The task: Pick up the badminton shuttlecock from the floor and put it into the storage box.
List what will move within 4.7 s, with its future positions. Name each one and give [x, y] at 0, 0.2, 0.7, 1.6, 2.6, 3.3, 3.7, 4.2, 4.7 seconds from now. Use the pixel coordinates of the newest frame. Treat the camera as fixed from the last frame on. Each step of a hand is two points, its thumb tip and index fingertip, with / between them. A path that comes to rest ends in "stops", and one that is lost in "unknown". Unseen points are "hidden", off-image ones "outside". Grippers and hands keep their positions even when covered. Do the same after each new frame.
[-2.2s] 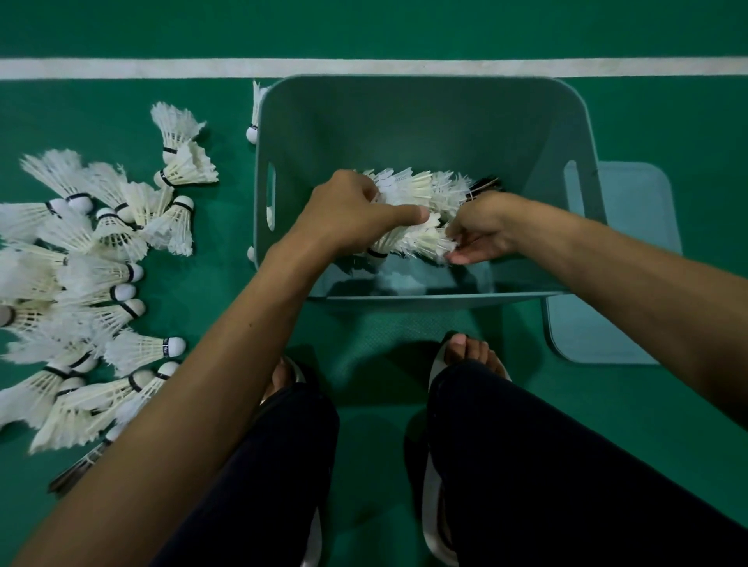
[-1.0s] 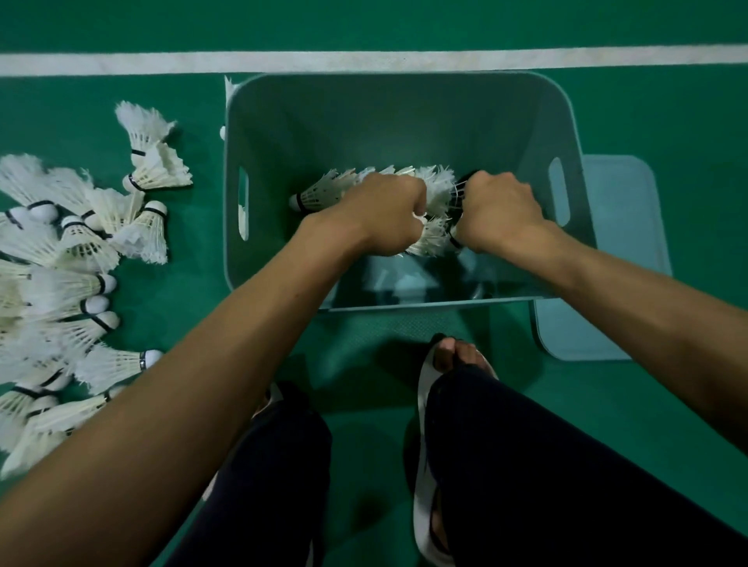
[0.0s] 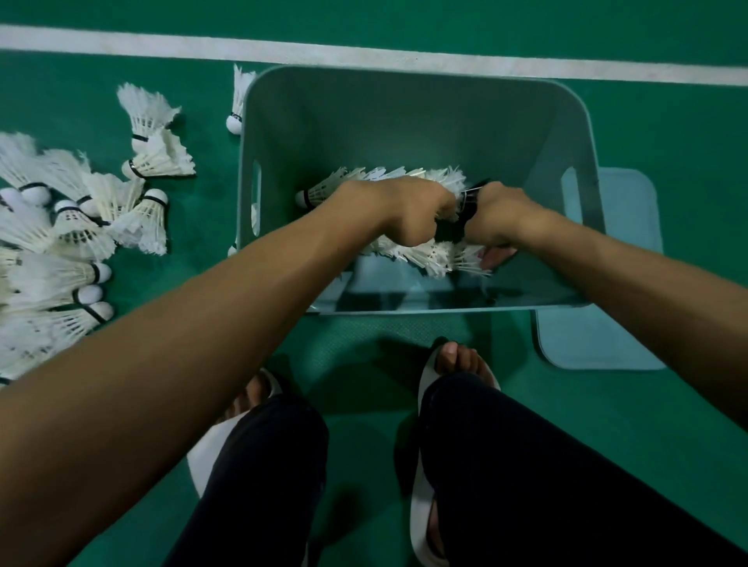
white feather shuttlecock: [465, 257] [458, 251] [449, 244] stops
white feather shuttlecock: hidden hidden hidden [215, 215] [184, 256] [66, 245] [238, 63] [490, 227] [474, 229]
white feather shuttlecock: hidden hidden hidden hidden [88, 340] [4, 309] [83, 154] [384, 266] [372, 294]
left hand: [410, 220]/[442, 218] [419, 214]/[441, 203] [449, 254]/[438, 214] [414, 183]/[407, 142] [165, 365]/[158, 362] [59, 303]/[55, 313] [118, 149]/[98, 148] [365, 224]/[383, 227] [372, 252]/[376, 265]
right hand: [476, 237]/[476, 233] [476, 236]/[474, 237] [462, 232]/[458, 226] [453, 138]/[468, 151] [213, 293]/[219, 256] [120, 242]/[109, 240] [280, 45]/outside [517, 190]/[507, 176] [500, 205]/[496, 199]

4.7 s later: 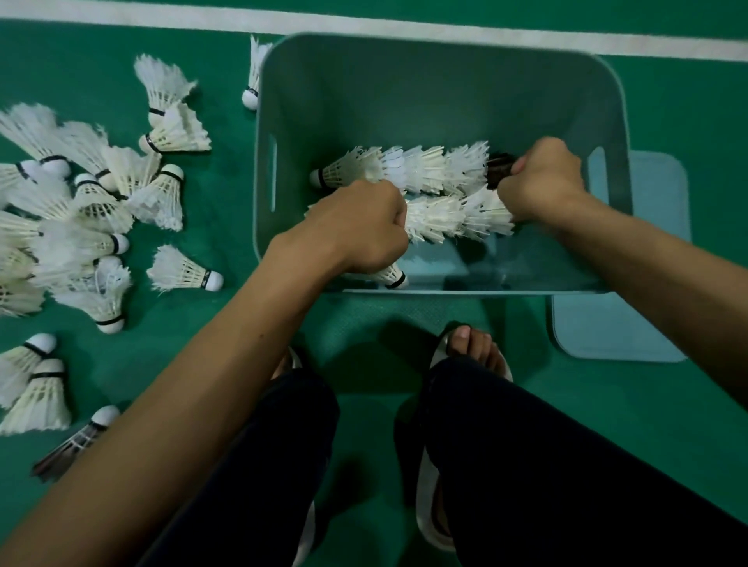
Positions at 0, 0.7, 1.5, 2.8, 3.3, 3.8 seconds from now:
white feather shuttlecock: [386, 275] [399, 209] [390, 258] [332, 269] stops
left hand: [386, 233]/[390, 246] [405, 174]/[404, 176] [342, 157]/[348, 91] [267, 116]/[306, 69] [147, 293]/[129, 292] [177, 299]/[179, 299]
right hand: [520, 187]/[515, 181] [386, 243]/[393, 176] [388, 235]/[402, 233] [403, 250]/[413, 251] [370, 224]/[389, 234] [194, 342]/[151, 274]

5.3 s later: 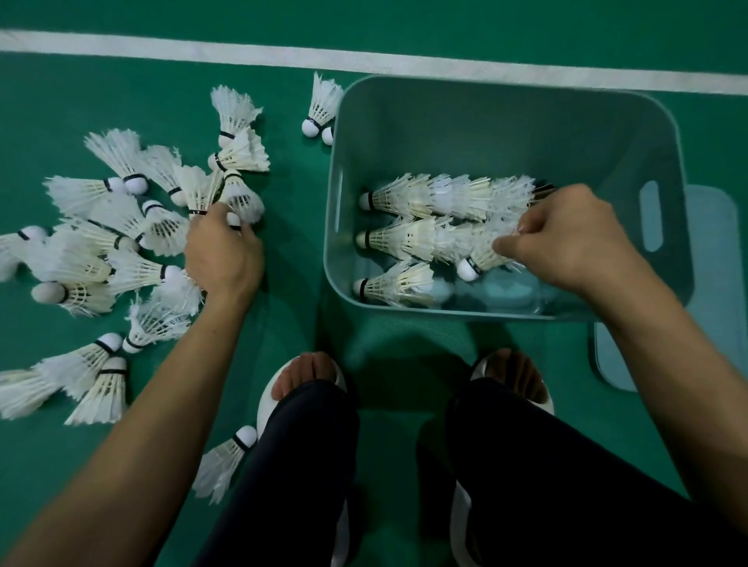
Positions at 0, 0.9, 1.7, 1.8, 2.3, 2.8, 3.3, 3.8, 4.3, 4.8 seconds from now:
white feather shuttlecock: [485, 257] [459, 286] [434, 283] [434, 283] [434, 283] [434, 283] hidden hidden hidden hidden
white feather shuttlecock: [241, 196] [297, 174] [487, 203] [494, 214] [525, 263] [482, 280] [448, 282] [461, 292] stops
white feather shuttlecock: [231, 220] [241, 196] [444, 177] [449, 188] [435, 249] [432, 239] [439, 233] [481, 236] [526, 281] [471, 287]
left hand: [245, 219]/[232, 224] [270, 181]/[266, 180] [454, 200]/[441, 200] [469, 205]/[451, 211] [440, 175]/[449, 209] [449, 208]/[431, 215] [413, 216]/[419, 215] [442, 247]/[454, 232] [395, 265]/[399, 273] [398, 249]/[423, 253]
right hand: [503, 244]/[532, 258] [480, 273]/[486, 287] [534, 225]/[518, 182] [506, 254]/[496, 191] [507, 253]/[519, 253] [482, 253]/[495, 255] [464, 265]/[473, 271] [536, 241]/[532, 240] [539, 263]/[547, 269] [519, 256]/[531, 264]

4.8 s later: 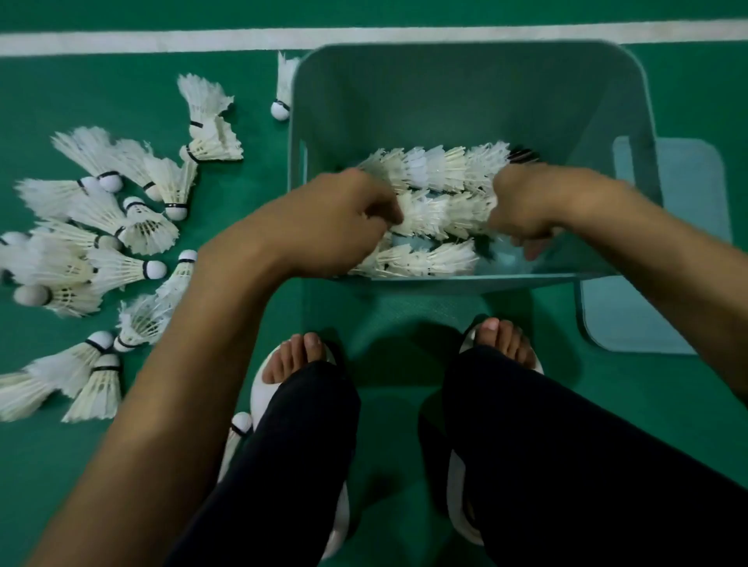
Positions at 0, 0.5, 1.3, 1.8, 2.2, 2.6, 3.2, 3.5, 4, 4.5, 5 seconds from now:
black feather shuttlecock: [138, 437] [141, 439] [135, 372] [114, 361] [120, 368] [68, 322] [404, 254] [422, 248] [447, 240] [468, 233] [445, 240]
white feather shuttlecock: [235, 442] [235, 442] [173, 462] [257, 286] [238, 265] [204, 226] [514, 222] [523, 253] [480, 261] stops
frayed white feather shuttlecock: [140, 323] [140, 323] [140, 323] [112, 296] [137, 263] [70, 237] [411, 145] [428, 179] [426, 193] [481, 158] [527, 175]
left hand: [375, 221]/[402, 224] [196, 466]/[139, 455] [146, 325]/[108, 319] [114, 287]/[111, 325] [88, 255]/[142, 310] [121, 225]/[77, 272] [461, 178]/[387, 143] [454, 212]/[401, 173] [451, 227]/[409, 198] [514, 190]/[461, 186] [495, 235]/[455, 173]
right hand: [502, 222]/[514, 229] [201, 333]/[205, 337] [220, 466]/[214, 460] [276, 337]/[280, 323] [272, 291]/[256, 295] [196, 208]/[213, 204] [530, 205]/[544, 209] [538, 232]/[545, 235] [496, 247]/[497, 249] [530, 123]/[511, 116] [540, 162]/[546, 164]

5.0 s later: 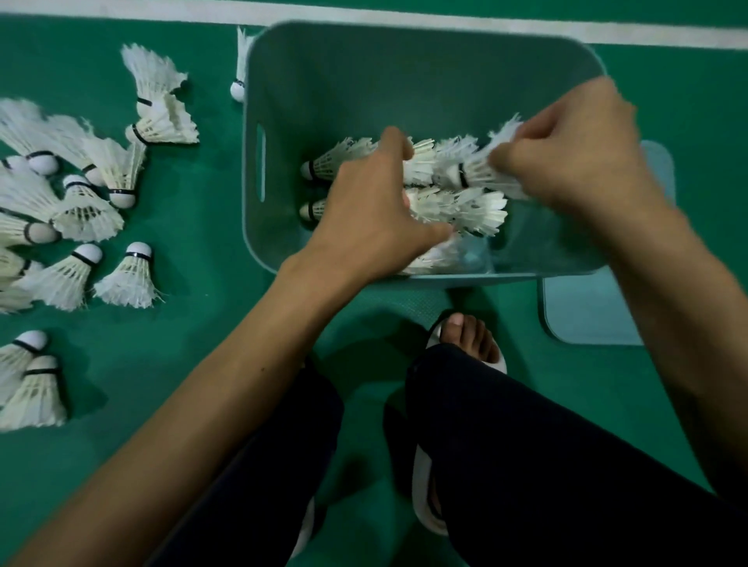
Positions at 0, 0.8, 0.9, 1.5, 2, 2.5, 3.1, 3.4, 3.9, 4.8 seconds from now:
black feather shuttlecock: [401, 233] [373, 242] [372, 243] [478, 216] [514, 243] [508, 246] [502, 256] stops
frayed white feather shuttlecock: [485, 167] [469, 253] stops
white feather shuttlecock: [164, 123] [164, 123] [164, 123] [164, 123] [164, 123] [164, 123] [164, 123] [164, 123] [164, 123] [141, 125]
white feather shuttlecock: [130, 277] [130, 277] [130, 277] [130, 277] [130, 277] [130, 277] [130, 277] [130, 277] [130, 277] [108, 265]
left hand: [453, 229]/[414, 163] [344, 211]/[370, 199] [346, 211]/[373, 198] [437, 195]/[454, 150] [469, 250]/[471, 244] [476, 268]/[475, 239] [442, 267]/[460, 232] [458, 220]/[461, 217] [389, 231]/[396, 249] [87, 265]/[86, 295]
right hand: [498, 155]/[505, 156] [481, 243]/[482, 252] [481, 244]/[481, 254] [468, 190]/[456, 158] [515, 202]/[508, 187] [519, 215]/[508, 202] [496, 255]/[504, 264] [495, 239]/[536, 228] [491, 233]/[494, 253] [147, 131]/[141, 126]

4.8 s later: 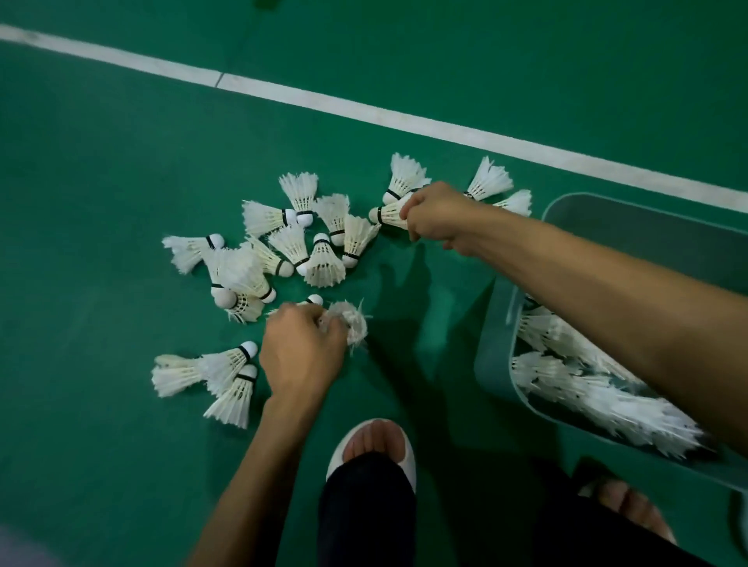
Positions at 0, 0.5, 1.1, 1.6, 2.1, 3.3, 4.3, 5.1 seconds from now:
white feather shuttlecock: [392, 214] [399, 164] [605, 271] [564, 270] [618, 285] stops
white feather shuttlecock: [344, 321] [356, 265] [676, 346] [641, 372] [646, 391] [594, 282] hidden [603, 281]
white feather shuttlecock: [324, 262] [338, 248] [621, 314] [614, 345] hidden [608, 356] [593, 274] [602, 285]
left hand: [329, 316]/[322, 341] [337, 269]/[344, 278] [633, 334]/[613, 364] [615, 356]/[598, 371] [651, 351]/[606, 382] [622, 393]/[589, 321] [575, 313]/[565, 274] [586, 318]/[615, 254]
right hand: [414, 232]/[403, 222] [398, 168]/[412, 160] [632, 287]/[661, 282] [599, 260]/[608, 266] [670, 401]/[660, 356] [600, 257]/[606, 279] [611, 274]/[612, 288] [648, 271]/[645, 286]

